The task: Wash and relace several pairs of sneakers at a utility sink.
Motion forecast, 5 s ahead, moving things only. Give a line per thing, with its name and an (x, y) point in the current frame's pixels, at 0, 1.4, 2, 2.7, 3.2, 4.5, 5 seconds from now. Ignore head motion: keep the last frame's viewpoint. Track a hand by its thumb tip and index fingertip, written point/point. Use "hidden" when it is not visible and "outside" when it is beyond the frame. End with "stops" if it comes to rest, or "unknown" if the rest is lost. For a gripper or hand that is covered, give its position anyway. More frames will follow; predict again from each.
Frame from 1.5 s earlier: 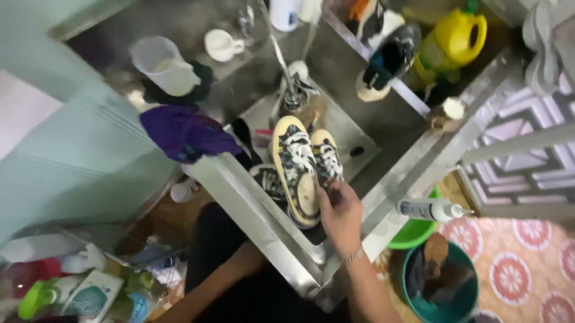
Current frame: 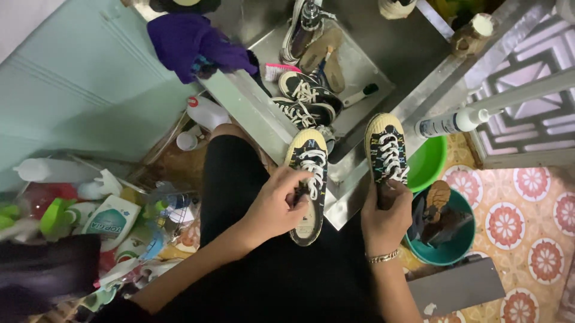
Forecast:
left hand: (305, 198)/(307, 173) (261, 170)/(252, 168) (302, 201)/(306, 184) (296, 207)/(302, 190) (297, 202)/(301, 178) (301, 201)/(302, 171) (308, 196)/(305, 177)
right hand: (373, 185)/(392, 184) (312, 199)/(313, 192) (358, 230)/(353, 230) (312, 200)/(318, 187) (318, 191)/(322, 193) (368, 213)/(377, 197) (311, 208)/(325, 203)

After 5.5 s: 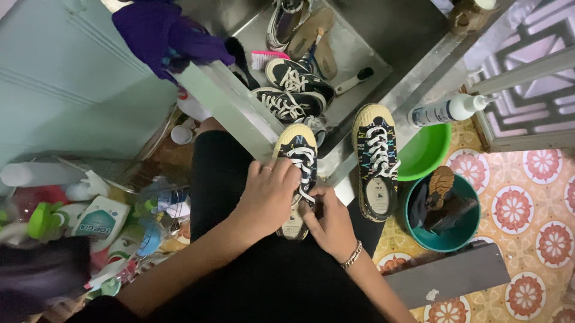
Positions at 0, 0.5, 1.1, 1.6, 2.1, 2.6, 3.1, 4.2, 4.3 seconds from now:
white shoelace: (304, 170) (291, 173) (284, 175) (276, 173) (274, 165) (292, 159) (294, 157) (291, 168) (292, 167)
left hand: (292, 185)/(292, 181) (283, 184)/(284, 167) (271, 175)/(277, 153) (265, 155)/(257, 147) (232, 160)/(245, 148) (290, 198)/(286, 141) (285, 186)/(286, 133) (292, 195)/(288, 135) (291, 196)/(289, 135)
right hand: (302, 206)/(314, 194) (301, 211)/(309, 195) (301, 209)/(305, 174) (303, 208)/(304, 174) (298, 194)/(306, 169) (296, 175)/(298, 159) (294, 172)/(300, 160) (299, 176)/(300, 169) (300, 174)/(301, 168)

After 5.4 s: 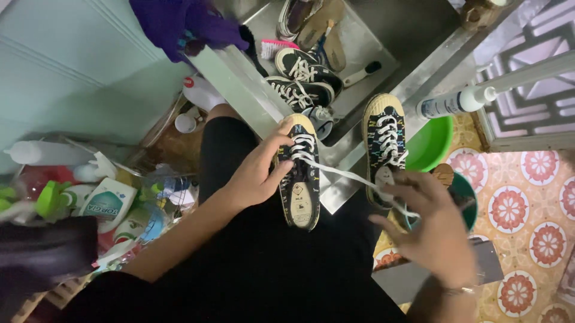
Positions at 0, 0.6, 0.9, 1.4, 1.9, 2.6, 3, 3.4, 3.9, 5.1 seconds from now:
black patterned sneaker with cream toe: (299, 172) (297, 176) (296, 176) (294, 176) (299, 176) (301, 179) (300, 178) (299, 179) (305, 185) (311, 196)
white shoelace: (328, 169) (309, 164) (308, 161) (301, 158) (285, 154) (219, 138) (286, 147) (261, 153) (301, 166) (382, 194)
left hand: (294, 170)/(291, 144) (292, 166)/(293, 151) (292, 156)/(290, 152) (277, 143)/(288, 134) (267, 126)/(267, 124) (152, 131)/(151, 121) (295, 177)/(286, 122) (301, 182)/(304, 119) (314, 209)/(314, 136) (301, 167)/(300, 167)
right hand: (374, 216)/(386, 188) (301, 193)/(314, 181) (307, 193)/(316, 181) (311, 191)/(318, 172) (313, 191)/(326, 174) (314, 193)/(329, 164) (306, 152)/(312, 137) (300, 155)/(310, 155) (312, 174)/(330, 175) (446, 246)/(457, 222)

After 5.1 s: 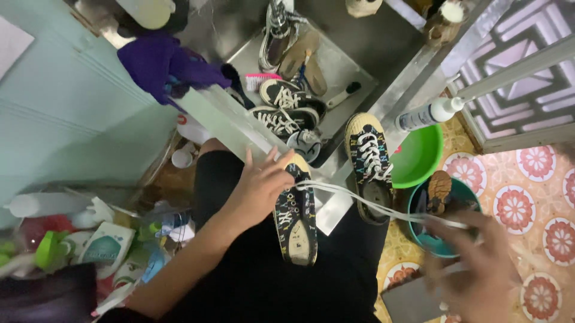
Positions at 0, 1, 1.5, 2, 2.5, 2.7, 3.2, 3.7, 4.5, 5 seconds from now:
black patterned sneaker with cream toe: (296, 211) (308, 125) (320, 95) stops
black patterned sneaker with cream toe: (370, 168) (370, 168) (370, 168) (370, 168) (370, 168) (370, 168) (370, 168) (370, 168) (385, 171) (336, 207)
white shoelace: (368, 202) (21, 229) (226, 199) (301, 232) (271, 202) (252, 189) outside (152, 4) (152, 4) hidden
white shoelace: (373, 158) (373, 158) (373, 158) (373, 158) (373, 158) (373, 158) (373, 158) (373, 158) (373, 158) (330, 195)
left hand: (287, 184)/(286, 185) (102, 257)/(118, 243) (147, 179)/(153, 167) (300, 261)/(290, 196) (238, 189)/(254, 199) (217, 157)/(242, 180) outside outside (316, 214)/(318, 210) (323, 225)/(320, 208)
right hand: (431, 245)/(436, 221) (319, 132)/(325, 133) (255, 219)/(252, 224) (308, 241)/(300, 246) (301, 228)/(297, 224) (278, 236)/(276, 228) (306, 214)/(306, 210) (303, 211)/(302, 206) (377, 197)/(400, 180) (332, 229)/(341, 221)

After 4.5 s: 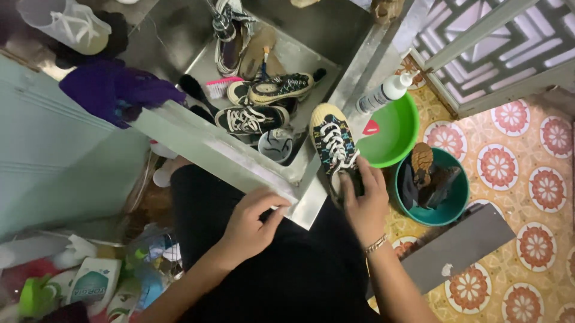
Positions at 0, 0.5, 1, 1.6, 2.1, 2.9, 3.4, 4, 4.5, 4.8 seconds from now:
black patterned sneaker with cream toe: (336, 153) (295, 197) (294, 201) (293, 201) (291, 200) (283, 197) (289, 196) (283, 199) (277, 202) (275, 204)
white shoelace: (336, 146) (294, 186) (305, 195) (294, 191) (295, 195) (297, 199) (292, 189) (285, 187) (270, 195) (266, 198)
left hand: (282, 208)/(284, 204) (292, 218)/(286, 202) (282, 218)/(291, 205) (279, 211)/(286, 197) (276, 211)/(276, 196) (263, 208)/(259, 193) (285, 201)/(278, 189) (273, 199)/(275, 189) (264, 202)/(258, 191) (247, 193)/(254, 186)
right hand: (343, 180)/(362, 159) (304, 220)/(312, 210) (397, 205)/(384, 203) (299, 211)/(301, 204) (304, 209)/(306, 211) (429, 191)/(434, 195) (284, 224)/(308, 194) (303, 220)/(308, 187) (303, 218)/(311, 183) (301, 216)/(308, 187)

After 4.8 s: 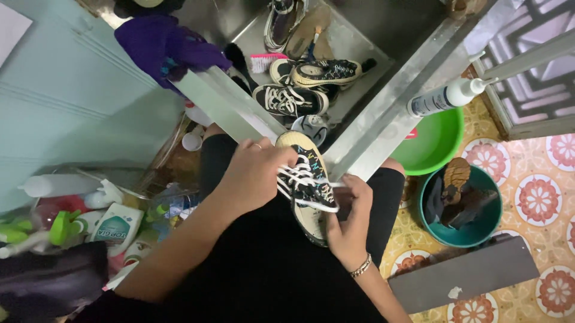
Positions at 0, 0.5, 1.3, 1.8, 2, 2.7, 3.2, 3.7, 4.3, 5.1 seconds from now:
black patterned sneaker with cream toe: (310, 188) (317, 184) (313, 186) (310, 191) (309, 194) (315, 199) (319, 197) (318, 198) (318, 196) (305, 196)
white shoelace: (301, 179) (299, 170) (309, 165) (307, 171) (310, 173) (319, 178) (347, 189) (355, 193) (334, 180) (315, 179)
left hand: (284, 171)/(292, 165) (278, 153)/(278, 153) (308, 198)/(303, 139) (295, 195)/(300, 144) (301, 194)/(303, 143) (311, 199)/(314, 146) (312, 198)/(318, 145) (317, 206)/(314, 153) (316, 184)/(319, 173) (296, 176)/(299, 166)
right hand: (331, 205)/(346, 178) (338, 207)/(345, 181) (313, 180)/(318, 169) (312, 188)/(312, 178) (320, 188)/(319, 180) (324, 188)/(334, 178) (386, 182)/(410, 178) (412, 199)/(428, 198) (322, 213)/(335, 205) (318, 211)/(327, 205)

